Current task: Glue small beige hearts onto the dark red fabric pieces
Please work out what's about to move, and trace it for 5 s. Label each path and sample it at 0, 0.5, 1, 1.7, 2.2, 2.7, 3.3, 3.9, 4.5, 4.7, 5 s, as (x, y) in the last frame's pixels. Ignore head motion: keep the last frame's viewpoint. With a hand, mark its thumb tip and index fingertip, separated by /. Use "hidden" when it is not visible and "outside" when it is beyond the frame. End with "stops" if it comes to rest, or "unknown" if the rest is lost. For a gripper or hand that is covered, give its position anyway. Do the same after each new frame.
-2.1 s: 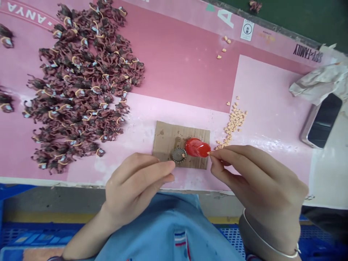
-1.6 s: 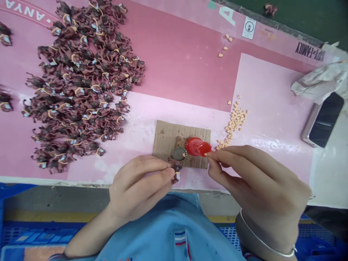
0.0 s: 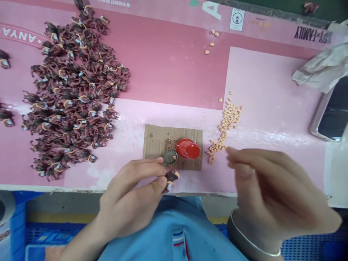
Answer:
dark red fabric piece: hidden hidden hidden (96, 19) hidden hidden hidden hidden hidden (92, 166) (104, 176)
small beige heart: hidden hidden hidden (224, 150) (206, 166) (177, 191) (171, 193) (178, 188) (194, 156) (194, 157) (189, 157)
right hand: (224, 165)/(212, 153) (231, 150)/(229, 149) (234, 150)/(227, 149) (231, 150)/(227, 153) (206, 163)/(206, 172) (183, 185)/(179, 195) (179, 189)/(174, 197) (190, 177)/(185, 194) (204, 157)/(196, 167) (202, 158)/(196, 167) (199, 157)/(193, 169)

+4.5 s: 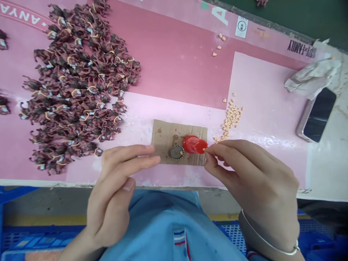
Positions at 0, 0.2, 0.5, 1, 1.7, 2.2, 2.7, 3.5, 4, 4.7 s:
dark red fabric piece: hidden hidden hidden hidden (170, 190) (176, 184) hidden outside stops
small beige heart: (204, 150) (203, 151) (199, 151) (199, 149) (190, 178) (179, 175) (188, 154) hidden hidden hidden
left hand: (126, 176)/(158, 164) (125, 165)/(139, 147) (131, 167)/(135, 163) (134, 174)/(142, 176) (164, 184)/(162, 207) (169, 181)/(166, 202) (164, 161)/(173, 179) outside unknown
right hand: (213, 152)/(206, 160) (211, 152)/(206, 161) (209, 151)/(203, 163) (209, 148)/(206, 159) (188, 176)/(191, 185) (184, 172)/(183, 184) (235, 161)/(233, 150) unknown

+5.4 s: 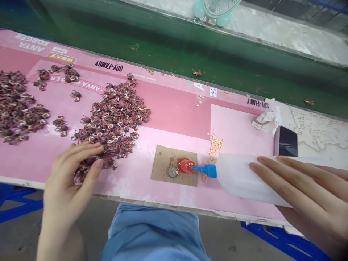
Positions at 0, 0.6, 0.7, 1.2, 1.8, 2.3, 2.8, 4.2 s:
white glue bottle with blue nozzle: (253, 178) (172, 104) (156, 90) (64, 6) (71, 11) stops
left hand: (99, 160)/(103, 145) (139, 180)/(145, 156) (178, 218)/(179, 145) (85, 21)/(57, 9) (122, 65)/(122, 64) (128, 78)/(125, 76) (119, 153)/(129, 146) (180, 184)/(184, 184)

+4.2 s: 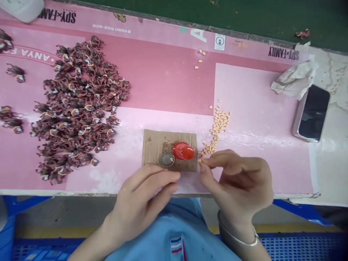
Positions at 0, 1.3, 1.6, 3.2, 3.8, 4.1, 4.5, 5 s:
dark red fabric piece: hidden (171, 173) (169, 172) (147, 26) outside outside stops
small beige heart: (200, 159) (194, 176) (180, 176) hidden hidden hidden hidden hidden
left hand: (171, 181)/(177, 179) (164, 178)/(169, 187) (166, 179)/(168, 187) (133, 35)/(116, 24) outside (127, 70)/(118, 67) (128, 84)/(121, 87) unknown
right hand: (197, 165)/(221, 181) (191, 178)/(220, 200) (183, 174)/(209, 205) (241, 161)/(241, 154) (244, 163)/(239, 159) (236, 166)/(232, 160) (230, 162)/(226, 158) (229, 164)/(230, 167)

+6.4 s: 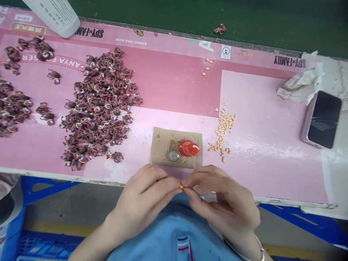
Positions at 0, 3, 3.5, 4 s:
dark red fabric piece: hidden (148, 20) (281, 29) (281, 29)
small beige heart: hidden hidden (230, 152) (218, 157)
left hand: (174, 183)/(180, 187) outside/(147, 15) outside/(104, 3) (107, 159)/(112, 148)
right hand: (187, 184)/(194, 200) (234, 155)/(242, 158) (231, 157)/(238, 164) (217, 161)/(233, 174)

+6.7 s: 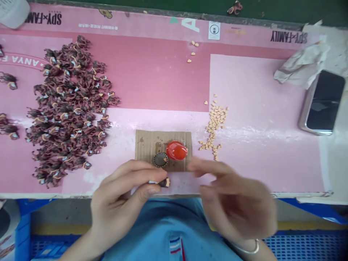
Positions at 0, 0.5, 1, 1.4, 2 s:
dark red fabric piece: (163, 183) (153, 97) outside stops
dark red fabric piece: hidden hidden hidden (94, 78) (77, 103)

